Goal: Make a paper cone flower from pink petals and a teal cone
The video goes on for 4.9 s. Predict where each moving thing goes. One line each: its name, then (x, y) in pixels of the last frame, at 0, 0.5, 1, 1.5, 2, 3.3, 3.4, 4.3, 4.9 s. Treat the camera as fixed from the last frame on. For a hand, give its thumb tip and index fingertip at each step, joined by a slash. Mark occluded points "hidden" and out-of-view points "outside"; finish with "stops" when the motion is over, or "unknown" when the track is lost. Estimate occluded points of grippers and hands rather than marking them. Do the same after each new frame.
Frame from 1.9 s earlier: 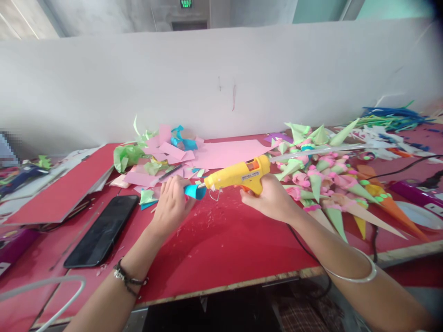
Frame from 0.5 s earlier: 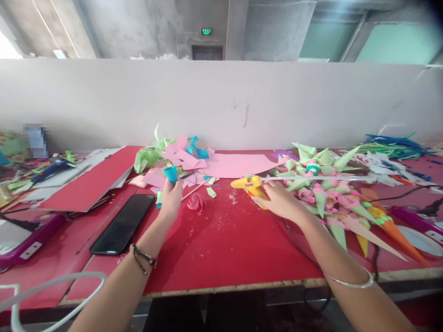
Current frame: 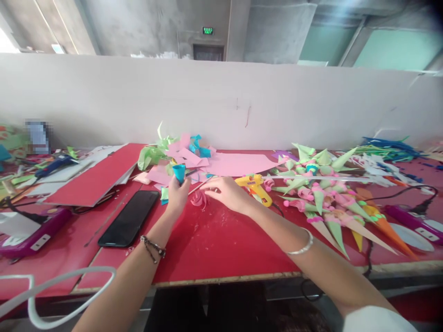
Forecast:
teal paper cone: (179, 173) (178, 174) (179, 173) (210, 191) (221, 201) (214, 199) stops
pink paper petal swirl: (199, 199) (199, 199) (201, 198) (227, 211) (229, 215) (224, 211) (225, 213) (226, 218) (225, 219)
left hand: (191, 177)/(187, 182) (189, 177)/(186, 182) (190, 177)/(187, 181) (209, 197)/(207, 196) (218, 202)/(225, 187) (229, 213)/(234, 186) (232, 214)/(233, 186) (232, 222)/(237, 192) (228, 226)/(239, 189)
right hand: (207, 193)/(200, 192) (202, 191)/(195, 193) (204, 190)/(201, 195) (235, 199)/(234, 203) (239, 206)/(237, 208) (231, 223)/(227, 197) (230, 223)/(224, 200) (231, 221)/(225, 216) (233, 221)/(226, 217)

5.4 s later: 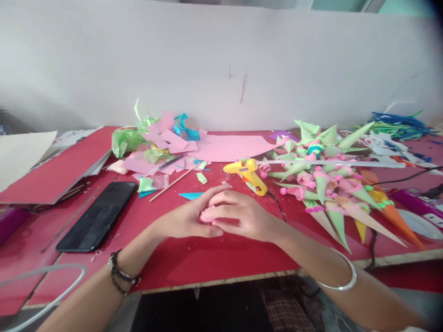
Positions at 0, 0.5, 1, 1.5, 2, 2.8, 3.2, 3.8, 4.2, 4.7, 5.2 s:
teal paper cone: (192, 196) (192, 196) (192, 196) (192, 196) (192, 196) (192, 196) (192, 196) (197, 189) (201, 192) (206, 197) (205, 197)
pink paper petal swirl: (208, 215) (218, 194) (224, 194) (224, 197) (226, 196) (234, 189) (233, 190) (232, 189) (228, 187) (223, 191) (224, 192)
left hand: (219, 232)/(230, 188) (218, 198)/(222, 195) (217, 195)/(221, 190) (217, 194)/(221, 197) (221, 203)/(223, 197) (162, 165)/(160, 152) (200, 212)/(207, 189) (200, 195)/(199, 196) (204, 198)/(203, 198) (212, 204)/(212, 202) (211, 203)/(210, 202)
right hand: (215, 222)/(204, 221) (223, 203)/(214, 197) (222, 201)/(216, 194) (218, 206)/(213, 194) (221, 203)/(216, 197) (226, 193)/(225, 188) (226, 193)/(224, 189) (227, 191)/(223, 186) (225, 191)/(222, 182) (223, 196)/(218, 187) (222, 195)/(220, 190)

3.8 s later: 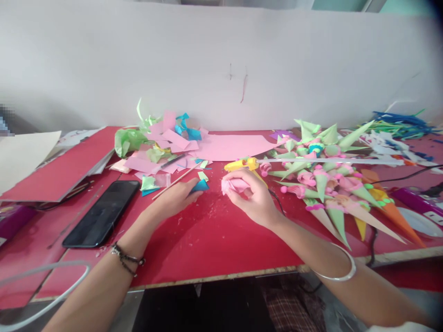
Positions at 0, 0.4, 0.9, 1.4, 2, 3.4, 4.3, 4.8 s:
teal paper cone: (199, 186) (203, 188) (209, 193) (208, 193) (208, 195) (211, 197) stops
pink paper petal swirl: (233, 186) (229, 185) (225, 188) (225, 189) (225, 190) (226, 193) (221, 187) (225, 190)
left hand: (202, 193)/(200, 194) (206, 196)/(204, 196) (213, 202)/(213, 199) (212, 201)/(212, 200) (209, 204)/(211, 202) (214, 204)/(216, 200) (221, 203)/(223, 200) (220, 207)/(224, 203)
right hand: (229, 188)/(225, 183) (227, 188)/(223, 179) (225, 193)/(219, 185) (223, 192)/(221, 187) (223, 196)/(219, 190) (221, 207)/(219, 194) (223, 199)/(218, 178) (223, 198)/(216, 186)

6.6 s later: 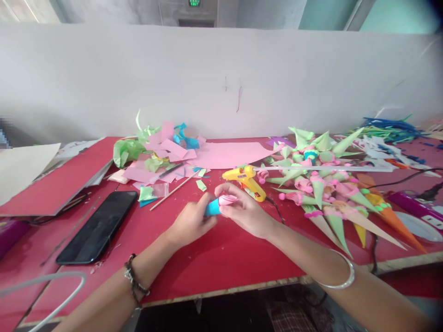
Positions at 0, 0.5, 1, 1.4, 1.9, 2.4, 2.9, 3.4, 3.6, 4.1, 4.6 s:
teal paper cone: (213, 207) (212, 209) (210, 212) (212, 209) (214, 206) (215, 201) (218, 237) stops
pink paper petal swirl: (227, 200) (227, 205) (218, 210) (215, 212) (212, 193) (213, 186) (205, 206) stops
small clear plastic bag with green pieces: (150, 192) (150, 192) (150, 192) (150, 192) (150, 192) (150, 192) (150, 192) hidden hidden hidden (151, 179)
left hand: (211, 215)/(214, 208) (216, 215)/(219, 206) (222, 215)/(224, 210) (222, 215)/(225, 212) (223, 219)/(221, 225) (221, 215)/(219, 228) (189, 196)/(189, 202) (170, 195)/(165, 190) (171, 194)/(163, 192) (165, 193)/(165, 186) (166, 186)/(170, 189)
right hand: (220, 208)/(217, 196) (219, 217)/(214, 195) (214, 219)/(208, 207) (213, 219)/(209, 211) (212, 210)/(210, 210) (212, 209)/(214, 215) (212, 211)/(222, 230) (212, 215)/(219, 231) (213, 214)/(220, 231) (214, 213)/(219, 231) (214, 211)/(217, 227)

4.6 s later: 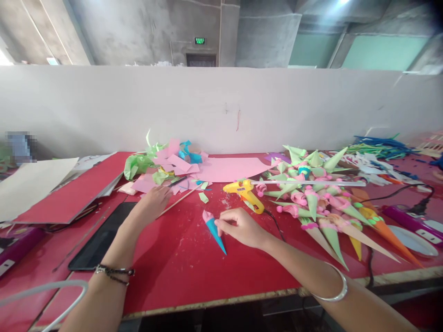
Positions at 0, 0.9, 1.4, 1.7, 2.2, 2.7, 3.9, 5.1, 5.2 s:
small clear plastic bag with green pieces: (159, 191) (213, 221) (213, 219) (214, 220) (212, 221) (214, 224) (215, 212) (212, 211) (211, 210)
left hand: (172, 197)/(175, 200) (224, 237)/(217, 214) (224, 235)/(215, 212) (226, 232)/(218, 213) (214, 206)/(216, 211) (216, 207)/(223, 210) (207, 196)/(213, 209) (94, 250)/(100, 224) (93, 251)/(99, 224)
right hand: (216, 221)/(219, 237) (218, 215)/(218, 211) (215, 221)/(215, 218) (218, 220)/(218, 218) (222, 216)/(212, 223) (220, 227)/(203, 216) (217, 219)/(206, 205) (223, 213)/(212, 198) (223, 213)/(213, 198)

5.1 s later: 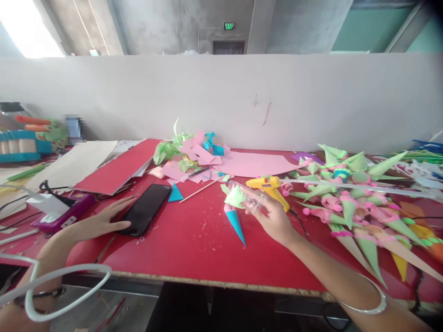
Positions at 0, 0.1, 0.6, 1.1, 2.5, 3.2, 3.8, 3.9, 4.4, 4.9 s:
small clear plastic bag with green pieces: (242, 199) (241, 199) (241, 198) (241, 199) (221, 212) (220, 211) (222, 207) (221, 207) (223, 207) (220, 206)
left hand: (132, 218)/(135, 198) (132, 219)/(134, 199) (132, 219)/(135, 199) (134, 219)/(134, 198) (217, 203)/(220, 212) (219, 203)/(219, 213) (221, 202)/(223, 209) (221, 202)/(224, 209) (222, 202)/(223, 211) (220, 198)/(220, 210)
right hand: (249, 204)/(239, 188) (249, 204)/(239, 188) (248, 204)/(240, 189) (247, 205)/(238, 190) (223, 216)/(212, 203) (218, 216)/(212, 205) (222, 212)/(214, 199) (221, 211)/(213, 199) (221, 213)/(214, 204) (220, 211)/(215, 208)

